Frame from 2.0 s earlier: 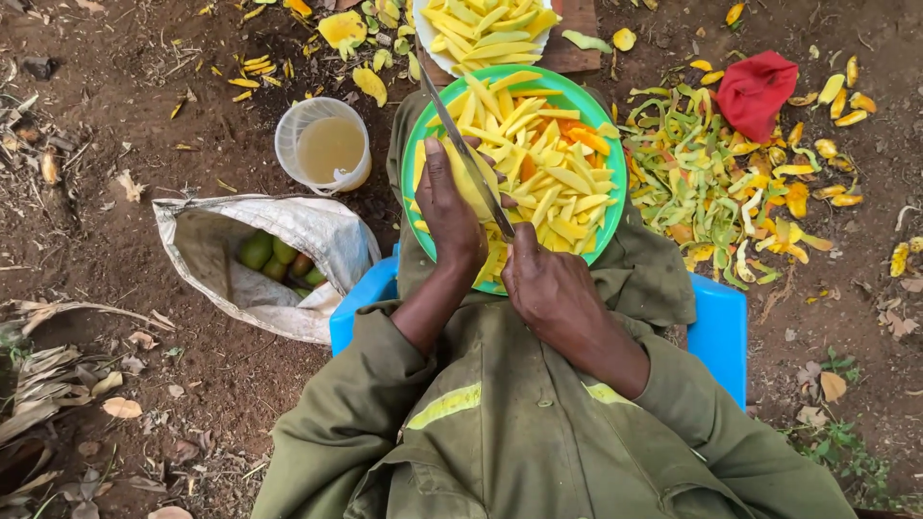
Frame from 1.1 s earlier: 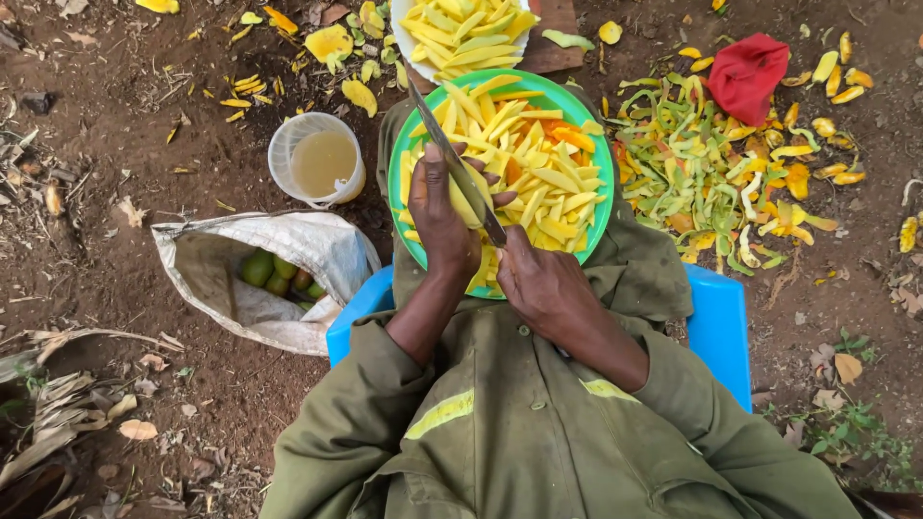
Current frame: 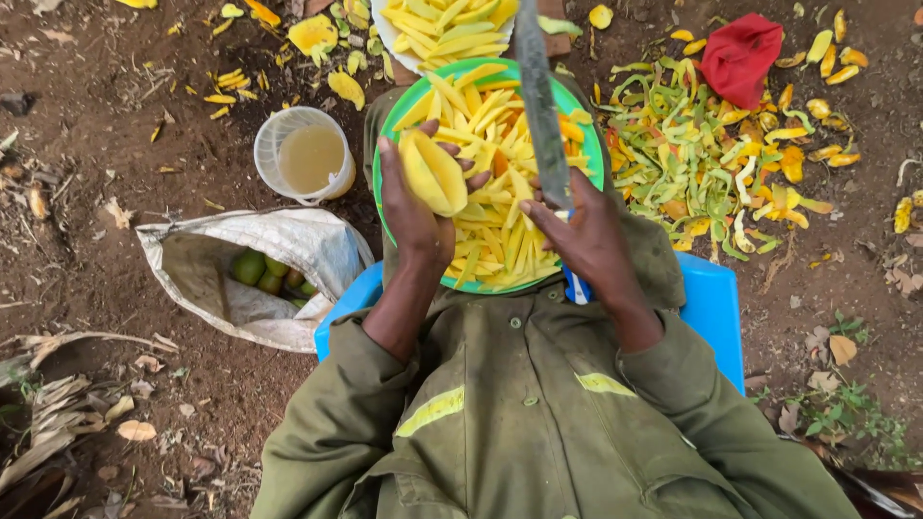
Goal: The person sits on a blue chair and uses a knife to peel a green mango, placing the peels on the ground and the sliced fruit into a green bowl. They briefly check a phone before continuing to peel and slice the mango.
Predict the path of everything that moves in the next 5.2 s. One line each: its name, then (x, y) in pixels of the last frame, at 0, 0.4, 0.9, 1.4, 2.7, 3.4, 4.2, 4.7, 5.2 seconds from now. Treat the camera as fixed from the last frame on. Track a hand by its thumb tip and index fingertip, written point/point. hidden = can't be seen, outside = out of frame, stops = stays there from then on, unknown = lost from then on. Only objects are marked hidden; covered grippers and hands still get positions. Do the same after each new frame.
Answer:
long knife with blue handle: (548, 151) (436, 165) (432, 164) (430, 169) (501, 149) (556, 155) (472, 134) (466, 173) (442, 175)
peeled yellow mango: (433, 173) (427, 175) (431, 178) (430, 183) (464, 180) (439, 176) (457, 182) (437, 179) (429, 178)
left hand: (379, 140)/(435, 125) (370, 150)/(421, 126) (379, 155)/(426, 138) (383, 157)/(430, 142) (468, 155)/(473, 157) (408, 133)/(434, 131) (433, 147)/(461, 136) (384, 145)/(440, 136) (377, 145)/(437, 138)
right hand: (522, 202)/(537, 181) (483, 239)/(481, 222) (477, 242)/(476, 226) (475, 257)/(474, 231) (482, 216)/(491, 195) (542, 204)/(547, 186) (470, 206)/(475, 185) (494, 240)/(491, 227) (489, 251)/(483, 231)

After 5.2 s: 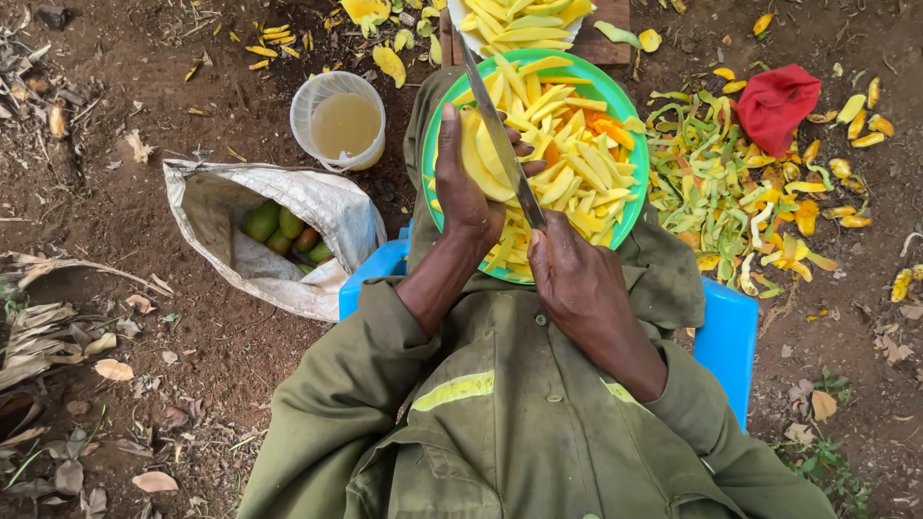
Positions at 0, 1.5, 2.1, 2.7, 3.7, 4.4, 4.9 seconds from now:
long knife with blue handle: (506, 153) (518, 157) (557, 136) (612, 170) (644, 136) (513, 149) (504, 167)
peeled yellow mango: (486, 156) (491, 157) (517, 171) (497, 153) (561, 168) (467, 143) (468, 148)
left hand: (445, 113)/(501, 118) (447, 111)/(501, 117) (495, 126)/(536, 135) (456, 111)/(512, 118) (532, 136)/(540, 134) (411, 97)/(452, 115) (420, 98)/(450, 120)
right hand: (538, 235)/(534, 216) (549, 245)/(547, 225) (530, 198)/(545, 175) (578, 224)/(601, 216) (575, 208)/(604, 175) (531, 228)/(534, 215) (522, 247)/(536, 246)

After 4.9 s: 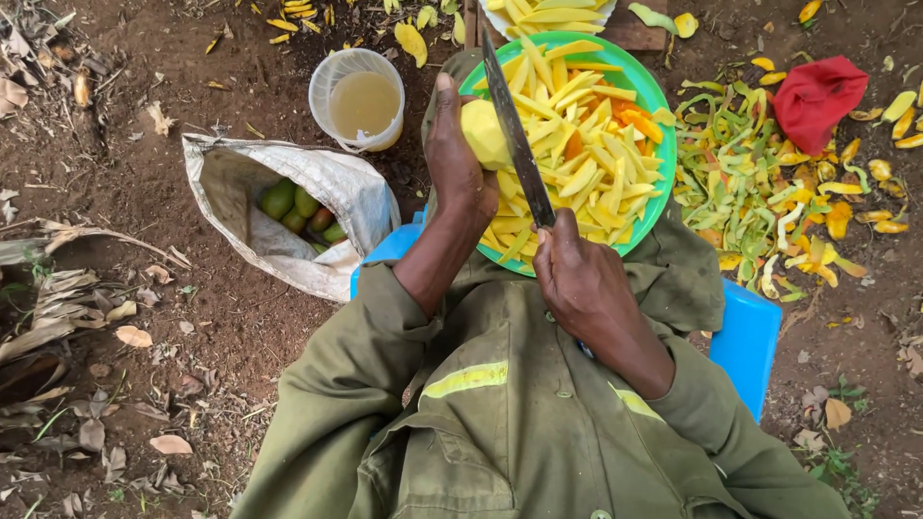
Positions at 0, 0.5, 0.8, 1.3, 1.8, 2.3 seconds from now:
long knife with blue handle: (524, 156) (521, 153) (520, 148) (516, 144) (519, 128) (523, 117)
peeled yellow mango: (487, 134) (487, 130) (493, 130) (509, 141) (531, 149) (537, 143)
left hand: (440, 80)/(470, 104) (433, 75)/(477, 102) (431, 80)/(482, 105) (440, 90)/(487, 106) (458, 94)/(507, 119) (471, 99)/(521, 121)
right hand: (538, 240)/(552, 239) (537, 238)/(553, 230) (534, 237)/(551, 228) (532, 230)/(549, 223) (529, 219)/(549, 196) (538, 205)/(557, 204)

